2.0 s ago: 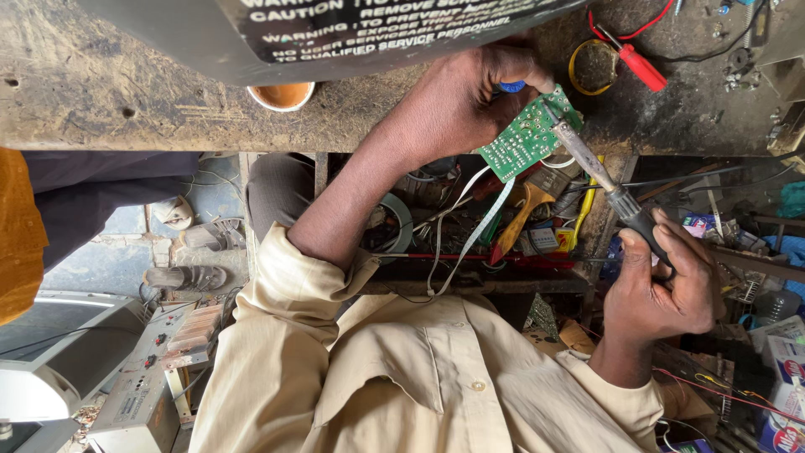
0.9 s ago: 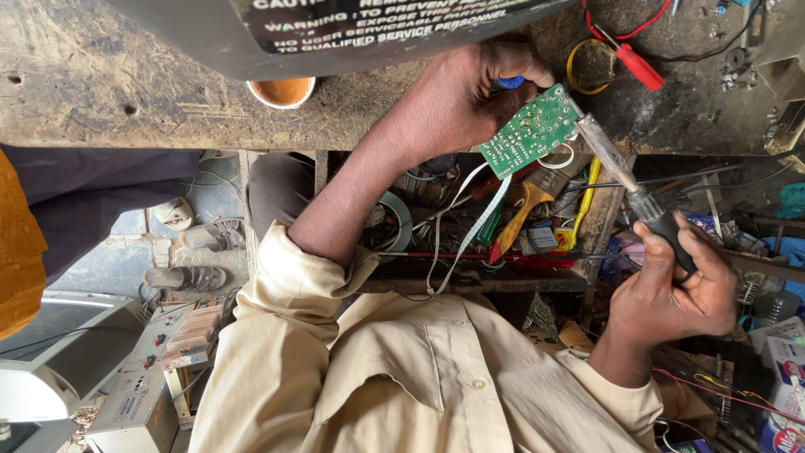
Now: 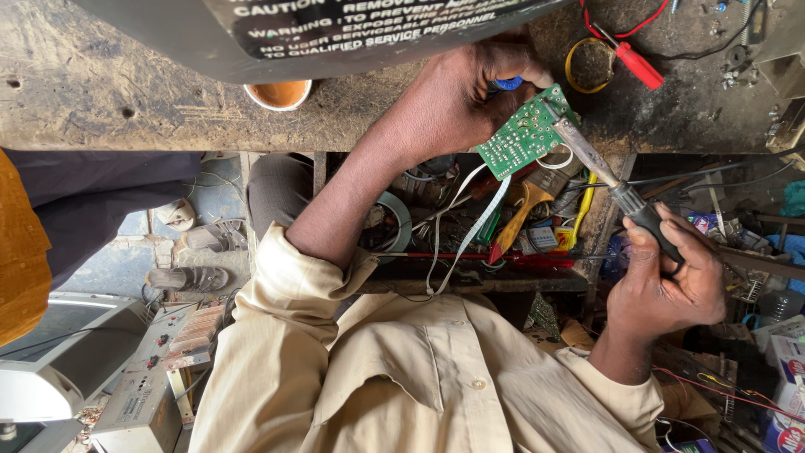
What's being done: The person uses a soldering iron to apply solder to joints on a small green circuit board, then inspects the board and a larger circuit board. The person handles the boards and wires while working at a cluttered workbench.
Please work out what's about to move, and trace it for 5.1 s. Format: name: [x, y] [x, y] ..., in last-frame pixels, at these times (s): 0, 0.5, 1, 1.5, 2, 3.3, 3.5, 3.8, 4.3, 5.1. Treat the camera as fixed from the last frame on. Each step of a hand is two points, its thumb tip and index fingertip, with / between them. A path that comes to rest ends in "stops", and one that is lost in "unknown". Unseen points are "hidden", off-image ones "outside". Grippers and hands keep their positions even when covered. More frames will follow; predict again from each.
soldering iron with black handle: [619, 189] [617, 188] [616, 189] [611, 187] [648, 189] [616, 183] [617, 184] [619, 184] [765, 165] [697, 74]
left hand: [524, 96]/[546, 85] [523, 100]/[546, 88] [522, 97]/[547, 89] [526, 99]/[546, 91] [522, 94]/[542, 85] [525, 92]/[550, 71] [525, 92]/[549, 72] [527, 91]/[550, 69] [527, 92]/[554, 76] [526, 88]/[557, 63]
right hand: [642, 222]/[666, 228] [640, 221]/[665, 228] [638, 221]/[663, 227] [637, 222]/[662, 227] [673, 228]/[701, 233] [643, 221]/[671, 222] [648, 218]/[674, 220] [651, 218]/[676, 219] [739, 251]/[710, 234] [571, 120]/[633, 110]

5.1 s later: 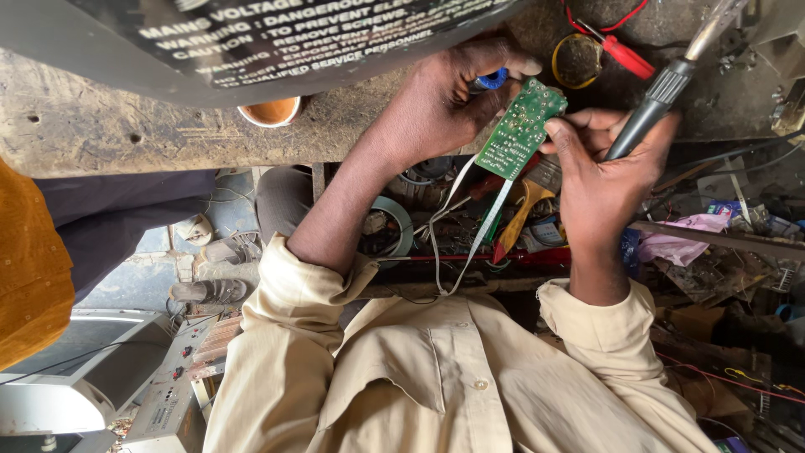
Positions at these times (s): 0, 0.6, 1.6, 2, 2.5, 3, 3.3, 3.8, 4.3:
soldering iron with black handle: [683, 65] [675, 76] [638, 157] [636, 157] [632, 157] stops
right hand: [560, 118]/[622, 105] [635, 138]/[638, 135] [692, 182]/[696, 177] [688, 176]/[691, 174] [683, 178]/[683, 173] [679, 180]/[683, 179] stops

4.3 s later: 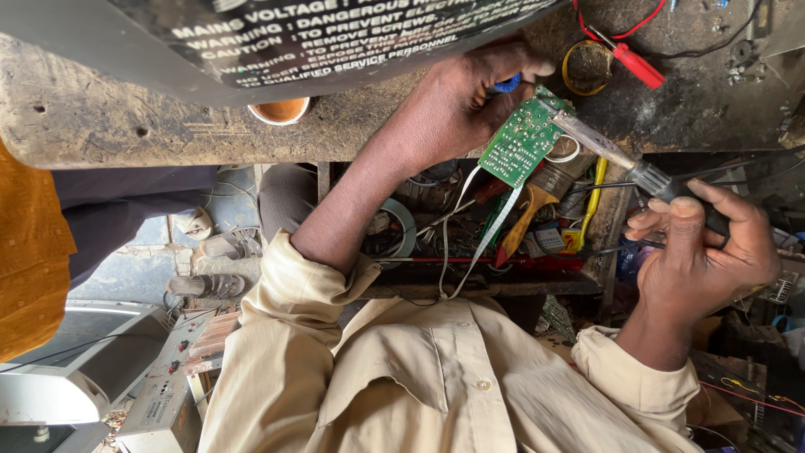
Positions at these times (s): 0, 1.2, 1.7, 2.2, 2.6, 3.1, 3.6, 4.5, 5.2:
soldering iron with black handle: [636, 170] [647, 174] [640, 175] [672, 158] [690, 130] [690, 117] [690, 117] [688, 143] [738, 108]
blue spool of solder wire: [506, 84] [500, 85] [500, 85] [502, 88] [504, 89] [503, 87] [499, 81] [494, 61] [499, 64]
left hand: [524, 95]/[551, 65] [526, 108]/[544, 40] [524, 107]/[546, 40] [528, 115]/[553, 52] [527, 115]/[562, 49] [528, 112]/[561, 47] [523, 103]/[549, 42] [526, 71]/[528, 45] [514, 87]/[531, 53]
right hand: [690, 192]/[691, 191] [697, 204]/[700, 200] [690, 202]/[693, 200] [732, 196]/[750, 180] [771, 153]/[757, 149] [771, 142]/[753, 139] [774, 155]/[750, 160] [760, 185]/[750, 175] [803, 198]/[783, 217]

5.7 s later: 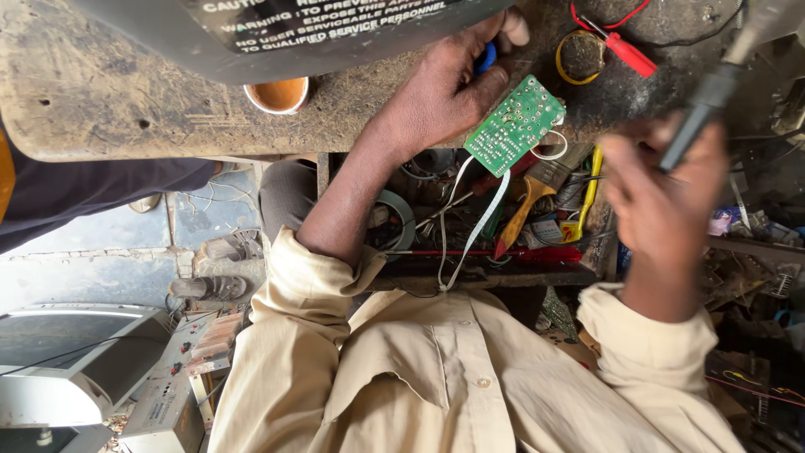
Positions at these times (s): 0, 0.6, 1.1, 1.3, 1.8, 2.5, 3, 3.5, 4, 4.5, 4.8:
small green circuit board with white wires: [516, 126] [513, 123] [510, 129] [508, 128] [509, 124] [522, 115] [526, 113] [523, 114] [512, 109] [517, 106] [517, 106]
soldering iron with black handle: [729, 65] [693, 39] [675, 26] [687, 23] [649, 32] [696, 75] [770, 102] [745, 88] [696, 67] [689, 53] [691, 47]
blue spool of solder wire: [484, 58] [490, 62] [490, 79] [491, 76] [484, 65] [481, 75] [484, 70] [474, 75] [460, 148] hidden hidden
left hand: [515, 69]/[524, 33] [513, 79]/[532, 35] [507, 99]/[539, 34] [519, 85]/[537, 73] [514, 76]/[525, 60] [512, 88]/[528, 82] [508, 84]/[524, 67] [493, 72]/[509, 57] [478, 132]/[486, 114] [491, 153]/[496, 120] [493, 153]/[501, 118]
right hand: [612, 145]/[658, 137] [554, 101]/[632, 63] [542, 92]/[599, 94] [550, 89]/[604, 92] [542, 112]/[615, 57] [561, 117]/[621, 103] [721, 143]/[729, 129] [796, 117]/[766, 124] [772, 59]/[747, 72] [767, 48]/[745, 63] [760, 48]/[738, 64]

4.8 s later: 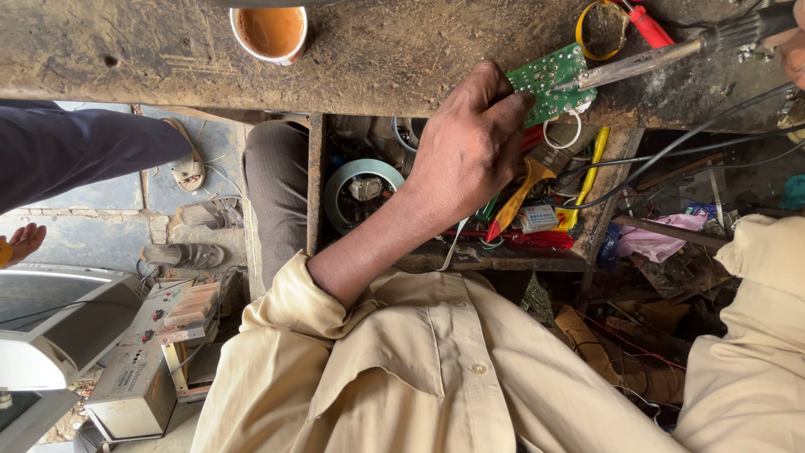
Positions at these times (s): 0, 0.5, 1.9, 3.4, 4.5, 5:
soldering iron with black handle: [704, 42] [700, 37] [686, 30] [682, 31] [683, 60] [762, 38]
left hand: [514, 135]/[529, 96] [520, 133]/[533, 97] [519, 132]/[529, 96] [524, 122]/[531, 93] [492, 80]/[492, 64] [492, 78]/[486, 50]
right hand: [773, 48]/[749, 62] [771, 40]/[750, 56] [760, 40]/[742, 55] [752, 47]/[739, 65] [762, 54]/[750, 73] [795, 112]/[776, 128]

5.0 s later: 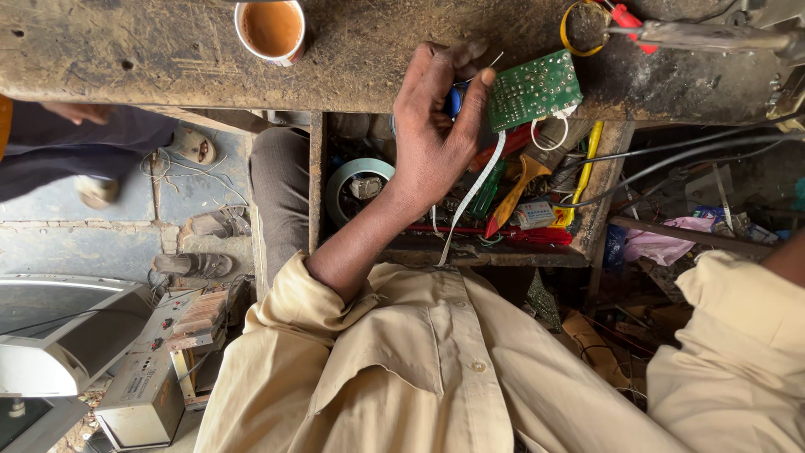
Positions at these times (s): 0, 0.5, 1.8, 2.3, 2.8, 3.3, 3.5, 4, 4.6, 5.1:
small green circuit board with white wires: [533, 91] [533, 94] [488, 57] [491, 48] stops
soldering iron with black handle: [755, 40] [774, 134] [746, 184] [760, 89] [751, 104] [675, 125] [701, 113] [704, 60] [681, 41] [682, 44]
blue spool of solder wire: [454, 101] hidden [432, 89] [420, 106] [497, 171] [516, 182] [517, 178] [490, 130] [457, 73] hidden
left hand: [487, 76]/[481, 50] [529, 141]/[480, 45] [485, 106]/[455, 9] [449, 100]/[438, 65] [516, 189]/[523, 146] [536, 196]/[540, 152] [527, 198]/[551, 162] [479, 88]/[492, 75] [486, 72]/[495, 56] [487, 78]/[501, 59]
right hand: [791, 111]/[773, 128] outside [799, 237]/[784, 231] outside/[800, 154] [651, 179]/[679, 184] [566, 188]/[614, 171] [576, 180]/[626, 161] [727, 118]/[723, 104] [745, 42]/[740, 44] [751, 41]/[742, 53]

